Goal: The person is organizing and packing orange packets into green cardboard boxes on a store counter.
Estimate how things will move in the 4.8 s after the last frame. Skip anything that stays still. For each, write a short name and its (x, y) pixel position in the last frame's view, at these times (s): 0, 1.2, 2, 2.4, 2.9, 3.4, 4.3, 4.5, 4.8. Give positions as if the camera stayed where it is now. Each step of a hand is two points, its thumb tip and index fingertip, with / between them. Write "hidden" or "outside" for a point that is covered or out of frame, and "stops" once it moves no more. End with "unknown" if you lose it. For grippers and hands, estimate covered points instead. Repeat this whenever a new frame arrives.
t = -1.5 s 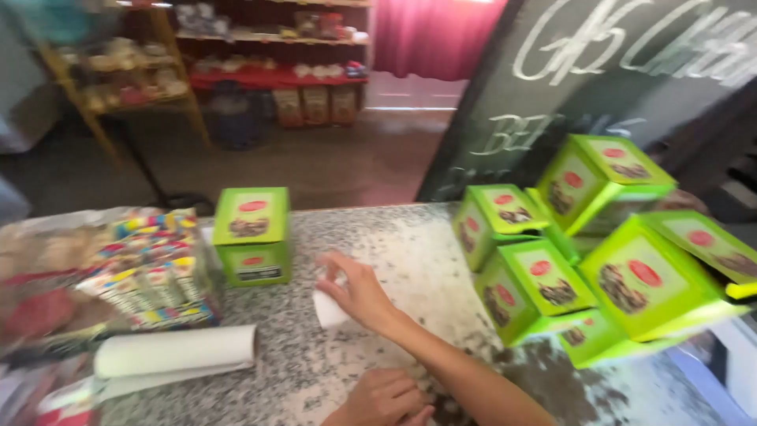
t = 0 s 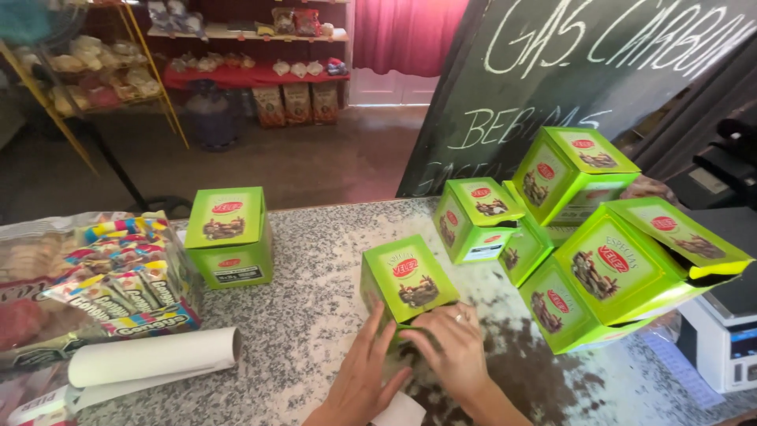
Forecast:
green cardboard spice box: (406, 288) (408, 289) (415, 272) stops
orange spice packet: hidden hidden hidden hidden (425, 243) (385, 241) (323, 305) (317, 311) (316, 307)
left hand: (415, 372)/(395, 321) (410, 363)/(403, 322) (413, 377)/(415, 340) (414, 376)/(416, 334) (415, 380)/(417, 337) (356, 324)/(372, 348) (332, 308)/(321, 288) (320, 305)/(277, 277) (336, 314)/(334, 297)
right hand: (402, 332)/(411, 329) (411, 254)/(385, 240) (446, 301)/(415, 281) (435, 275)/(412, 273) (444, 225)/(434, 217) (423, 248)/(416, 223) (344, 339)/(337, 304) (340, 346)/(334, 313) (357, 331)/(344, 312)

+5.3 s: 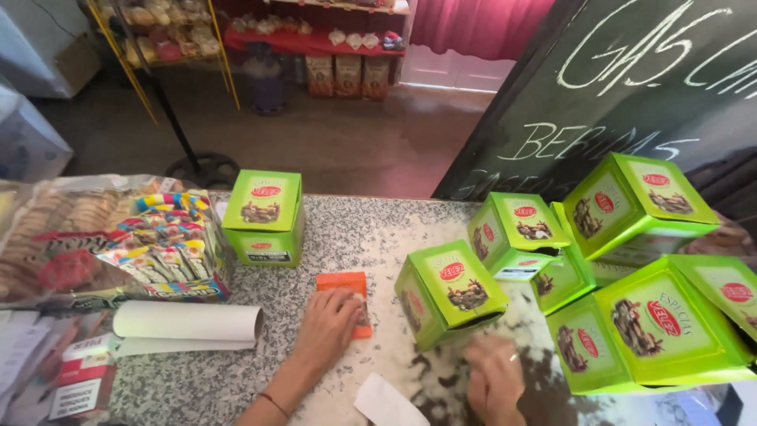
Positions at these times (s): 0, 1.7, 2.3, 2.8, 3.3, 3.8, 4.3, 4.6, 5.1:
green cardboard spice box: (450, 292) (456, 270) (462, 274) (462, 274) (462, 274) (462, 274) (459, 279) (462, 280) (466, 282)
orange spice packet: (343, 301) (332, 271) stops
orange spice packet: hidden hidden (412, 296) (380, 282) stops
left hand: (362, 315)/(363, 304) (377, 327)/(372, 294) (376, 324)/(371, 292) (370, 323)/(365, 291) (378, 327)/(370, 289) (380, 332)/(376, 297) (377, 328)/(377, 298) (375, 324)/(375, 294) (376, 321)/(375, 289)
right hand: (479, 365)/(465, 353) (464, 259)/(458, 252) (420, 304)/(415, 279) (371, 311)/(362, 282) (379, 332)/(375, 297) (504, 325)/(496, 296) (466, 287)/(459, 276) (442, 309)/(442, 288) (439, 321)/(437, 292)

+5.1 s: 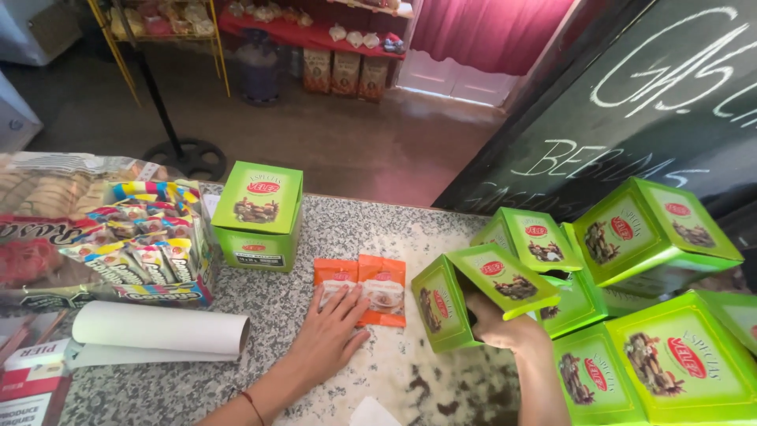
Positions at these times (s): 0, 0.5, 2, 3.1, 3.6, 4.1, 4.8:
green cardboard spice box: (471, 298) (466, 295) (486, 306) (486, 306) (486, 306) (486, 306) (488, 300)
orange spice packet: hidden hidden (431, 287) (343, 299) (342, 295) (340, 293) (334, 289)
left hand: (372, 334)/(372, 299) (372, 317)/(366, 286) (353, 295)/(376, 311) (367, 333)/(356, 314) (356, 335)/(354, 321) (359, 333)/(352, 317) (366, 335)/(356, 314)
right hand: (441, 338)/(437, 306) (471, 305)/(467, 284) (460, 300)/(467, 311) (362, 341)/(366, 308) (377, 325)/(370, 304) (458, 366)/(453, 352) (494, 281)/(478, 277)

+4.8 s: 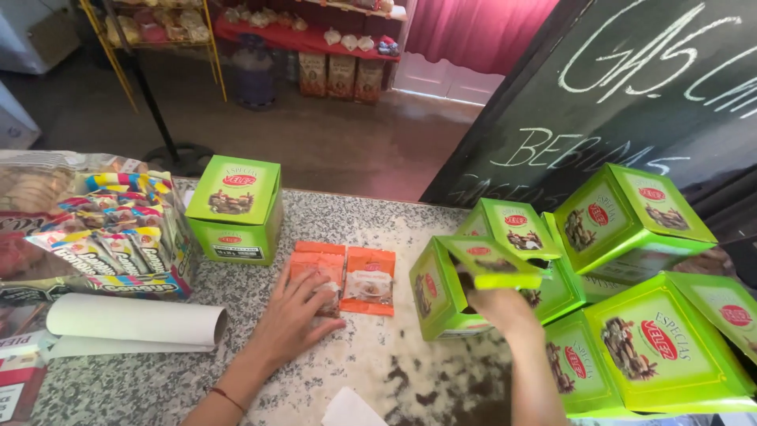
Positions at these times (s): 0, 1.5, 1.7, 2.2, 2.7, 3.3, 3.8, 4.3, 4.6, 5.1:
green cardboard spice box: (461, 286) (452, 303) (452, 303) (452, 303) (452, 303) (452, 303) (472, 302) (473, 301) (461, 299) (463, 300)
orange spice packet: hidden (499, 284) (484, 291) (360, 299) (363, 294) (364, 297) stops
left hand: (347, 328)/(337, 307) (346, 327)/(339, 310) (346, 326)/(340, 312) (334, 294)/(332, 303) (353, 319)/(361, 289) (364, 332)/(371, 312) (366, 336)/(371, 319) stops
right hand: (473, 271)/(458, 268) (514, 257)/(512, 248) (522, 266)/(515, 257) (378, 318)/(366, 311) (374, 362)/(372, 343) (415, 348)/(403, 321) (492, 343)/(513, 268) (504, 246)/(530, 208) (474, 258)/(463, 254) (462, 278)/(445, 253)

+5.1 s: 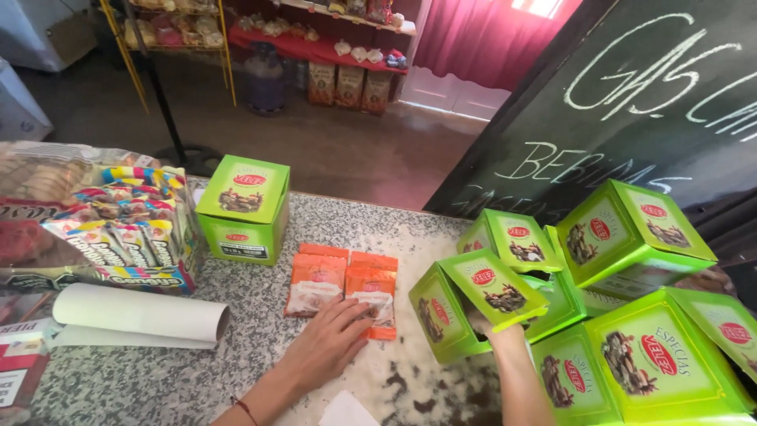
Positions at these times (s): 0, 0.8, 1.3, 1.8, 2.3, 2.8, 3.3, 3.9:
green cardboard spice box: (468, 305) (467, 307) (464, 301) (464, 301) (454, 293) (452, 297) (456, 297) (461, 302)
orange spice packet: hidden (497, 303) (505, 353) (394, 316) (334, 295) (326, 303) (324, 304) (317, 300)
left hand: (368, 342)/(373, 323) (369, 341)/(373, 325) (369, 343)/(376, 329) (354, 332)/(355, 324) (312, 293)/(323, 287) (310, 303)/(321, 287) (303, 306)/(312, 300) (348, 324)/(350, 336)
right hand: (465, 286)/(449, 261) (494, 287)/(495, 287) (514, 338)/(495, 335) (418, 331)/(396, 306) (411, 346)/(405, 331) (465, 322)/(454, 287) (463, 302)/(458, 278) (460, 296)/(449, 290)

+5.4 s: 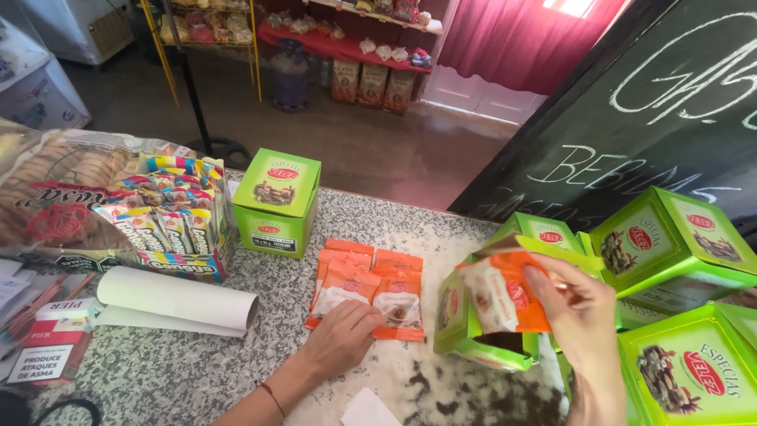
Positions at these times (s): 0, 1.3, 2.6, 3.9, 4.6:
green cardboard spice box: (483, 314) (494, 335) (489, 294) (490, 303) (508, 311)
orange spice packet: (506, 293) (395, 306) stops
left hand: (372, 326)/(385, 323) (392, 334)/(381, 292) (503, 352)/(485, 313) (501, 367)/(508, 270) (505, 365)/(499, 270)
right hand: (526, 277)/(521, 260) (492, 309)/(477, 318) (506, 313)/(472, 283) (484, 287)/(472, 269) (504, 296)/(498, 278)

